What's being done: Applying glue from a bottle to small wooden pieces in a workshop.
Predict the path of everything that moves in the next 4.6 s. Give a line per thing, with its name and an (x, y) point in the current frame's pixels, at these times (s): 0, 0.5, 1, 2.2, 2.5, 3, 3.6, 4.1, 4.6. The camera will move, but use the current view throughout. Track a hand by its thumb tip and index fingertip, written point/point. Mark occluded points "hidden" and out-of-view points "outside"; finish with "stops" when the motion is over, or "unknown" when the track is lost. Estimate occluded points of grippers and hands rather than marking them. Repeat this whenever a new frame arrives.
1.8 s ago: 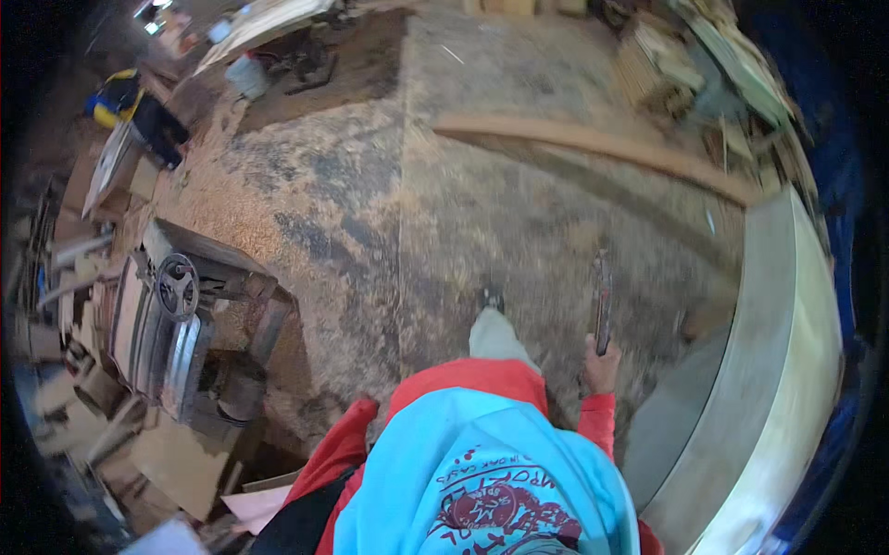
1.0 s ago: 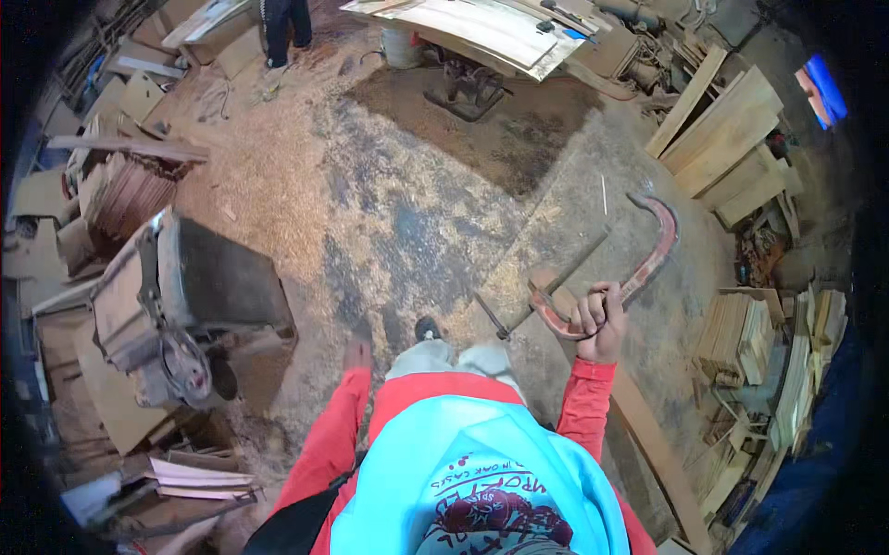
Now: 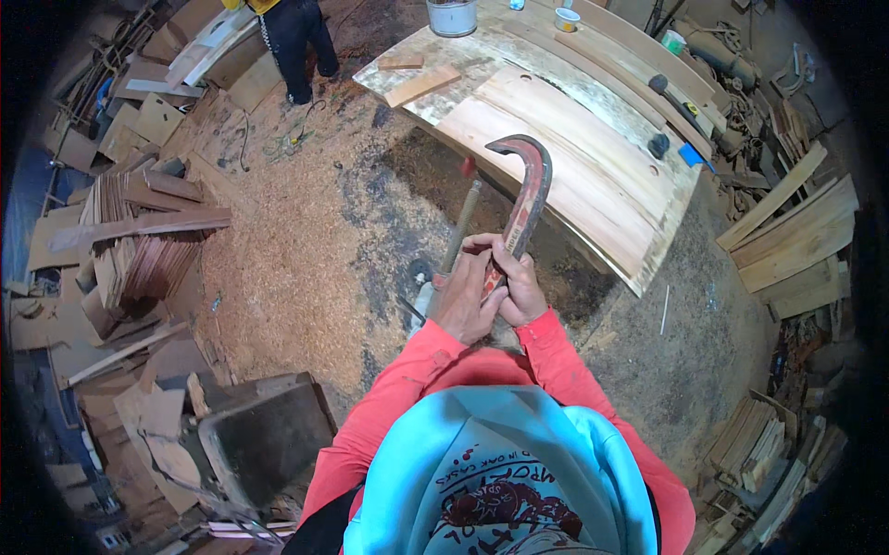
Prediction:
red metal C-clamp: (518, 229) (382, 98) (355, 74) (453, 77) (457, 69) stops
longer pale wooden block: (422, 86) (422, 86) (423, 94) (558, 159) (565, 169) (541, 139) (411, 52) (423, 66) (421, 46)
left hand: (502, 290)/(492, 245) (378, 154)/(378, 139) (343, 117)/(345, 109) (437, 99)/(432, 89) (447, 101)/(448, 88) (460, 130)/(472, 113) (391, 76)/(401, 79) (400, 66)/(404, 63) (396, 71)/(396, 64)
right hand: (499, 242)/(475, 241) (409, 132)/(411, 126) (430, 105)/(418, 87) (533, 178)/(555, 187) (541, 189)/(562, 194) (521, 161)/(543, 165) (397, 68)/(414, 66) (543, 184)/(564, 189) (652, 264)/(669, 261)

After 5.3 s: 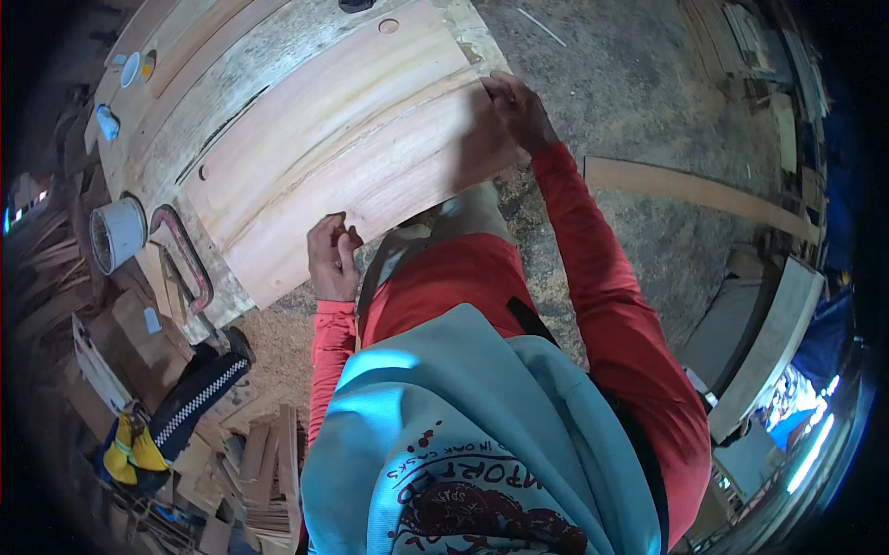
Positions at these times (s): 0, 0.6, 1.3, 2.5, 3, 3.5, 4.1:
left hand: (341, 236)/(338, 219) (362, 224)/(348, 216) (436, 147)/(402, 120) (275, 233)/(241, 231) (265, 242)/(223, 238) (264, 258)/(222, 231) (273, 162)/(266, 133)
right hand: (497, 100)/(490, 76) (499, 123)/(485, 86) (483, 142)/(460, 99) (353, 199)/(311, 171) (350, 201)/(312, 170) (325, 247)/(307, 219) (346, 263)/(349, 266)

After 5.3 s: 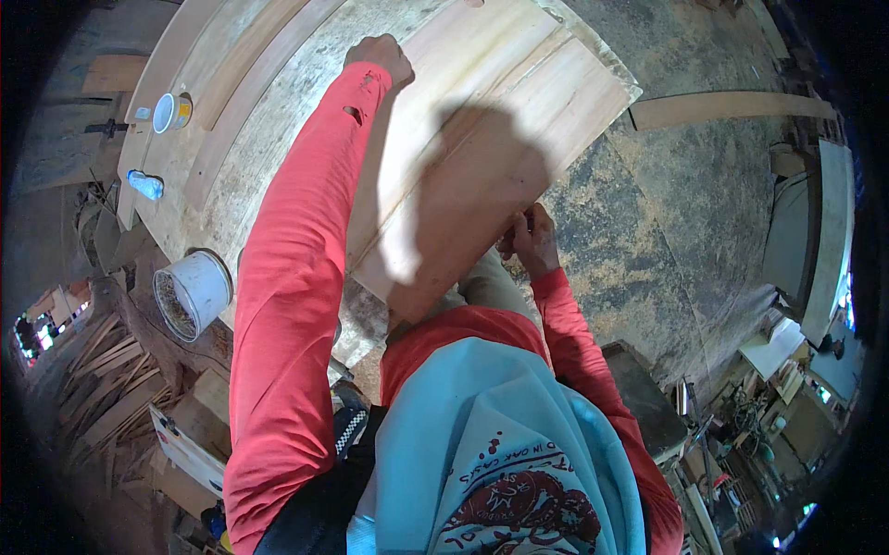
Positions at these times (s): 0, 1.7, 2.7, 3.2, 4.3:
left hand: (398, 61)/(394, 61) (364, 388)/(371, 373) outside outside (394, 418)/(382, 391)
right hand: (516, 212)/(513, 217) (394, 396)/(371, 395) outside outside (513, 321)/(493, 304)

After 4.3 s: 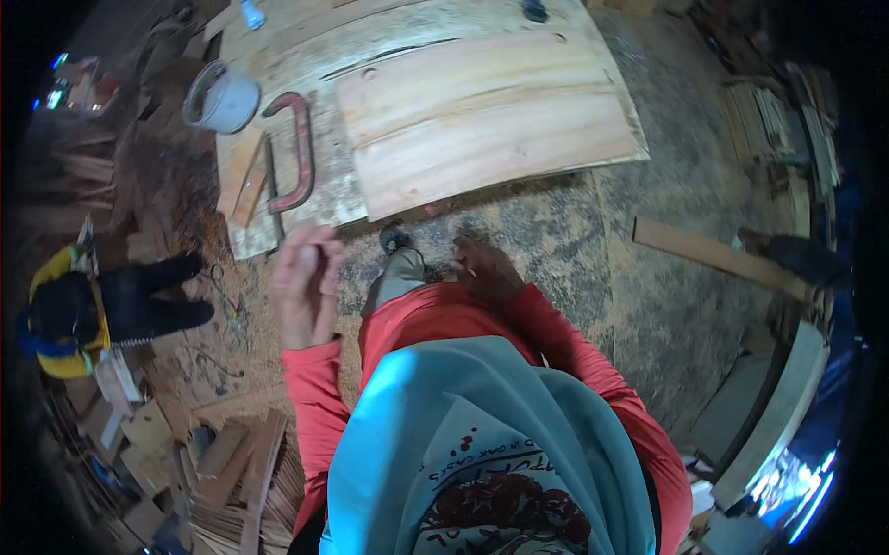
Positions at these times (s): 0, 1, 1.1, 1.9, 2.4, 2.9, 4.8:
left hand: (311, 251)/(318, 228) (318, 274)/(317, 277) (311, 257)/(309, 257) (255, 234)/(259, 245) (255, 232)/(263, 244) (255, 233)/(264, 241) (206, 191)/(218, 198)
right hand: (457, 273)/(449, 245) (523, 299)/(528, 301) (522, 275)/(523, 272) (490, 303)/(488, 310) (465, 288)/(465, 292) (480, 301)/(480, 301) (437, 268)/(438, 277)

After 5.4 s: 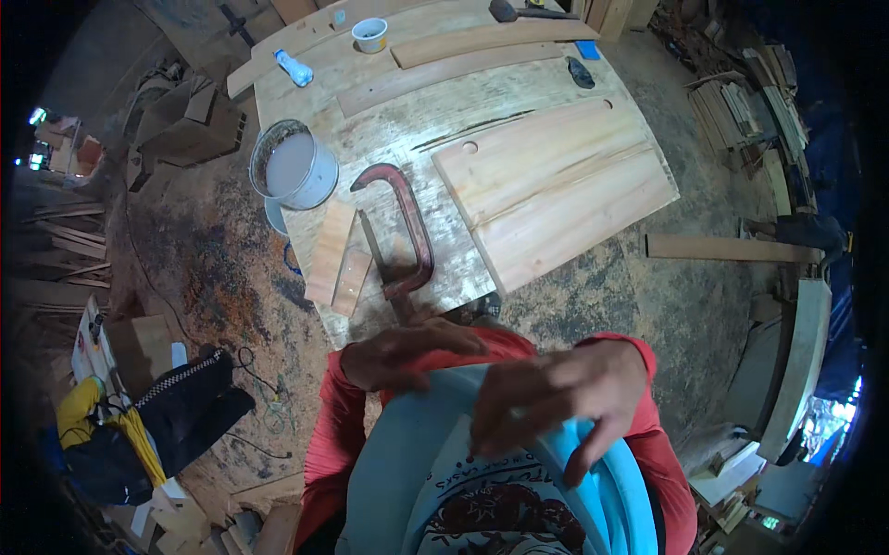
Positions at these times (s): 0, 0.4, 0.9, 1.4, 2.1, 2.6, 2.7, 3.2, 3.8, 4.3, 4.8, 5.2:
dark-framed eyeglasses: hidden hidden hidden hidden (680, 410) (610, 288) (624, 321) (590, 328) (610, 318) (679, 382) (710, 407) hidden
left hand: (433, 392)/(475, 350) (552, 404)/(594, 385) (557, 345)/(571, 339) (602, 379)/(635, 372) (671, 380)/(689, 375) (607, 281)/(614, 295) (605, 310)/(608, 329) (557, 292)/(576, 307) (546, 302)/(551, 289) (629, 409)/(620, 376) (645, 477)/(687, 419) (628, 554)/(662, 537)
right hand: (558, 476)/(513, 452) (774, 475)/(781, 474) (680, 457)/(636, 445) unknown

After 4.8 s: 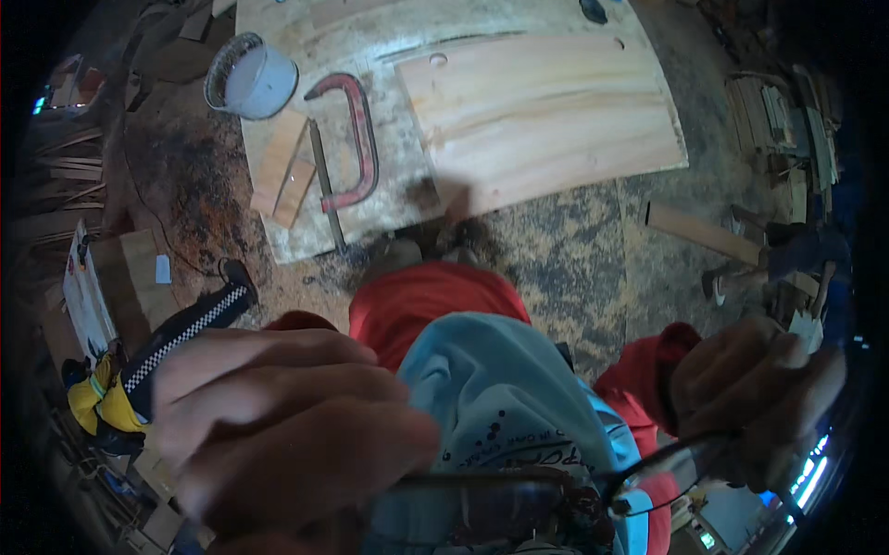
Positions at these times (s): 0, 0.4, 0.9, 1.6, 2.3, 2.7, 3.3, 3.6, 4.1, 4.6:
left hand: (405, 542)/(310, 552) outside (298, 232)/(317, 184) (421, 190)/(423, 151) (414, 196)/(422, 159) (416, 194)/(424, 160) (418, 195)/(428, 175) (479, 216)/(481, 201) (595, 139)/(604, 108) (562, 106)/(563, 69)
right hand: (758, 452)/(749, 440) (792, 459)/(789, 448) (692, 198)/(703, 159) (508, 221)/(512, 196) (484, 171)/(504, 136) (480, 169)/(496, 137) (468, 205)/(472, 187) (602, 427)/(548, 322) (714, 453)/(726, 412) (748, 351)/(751, 304)

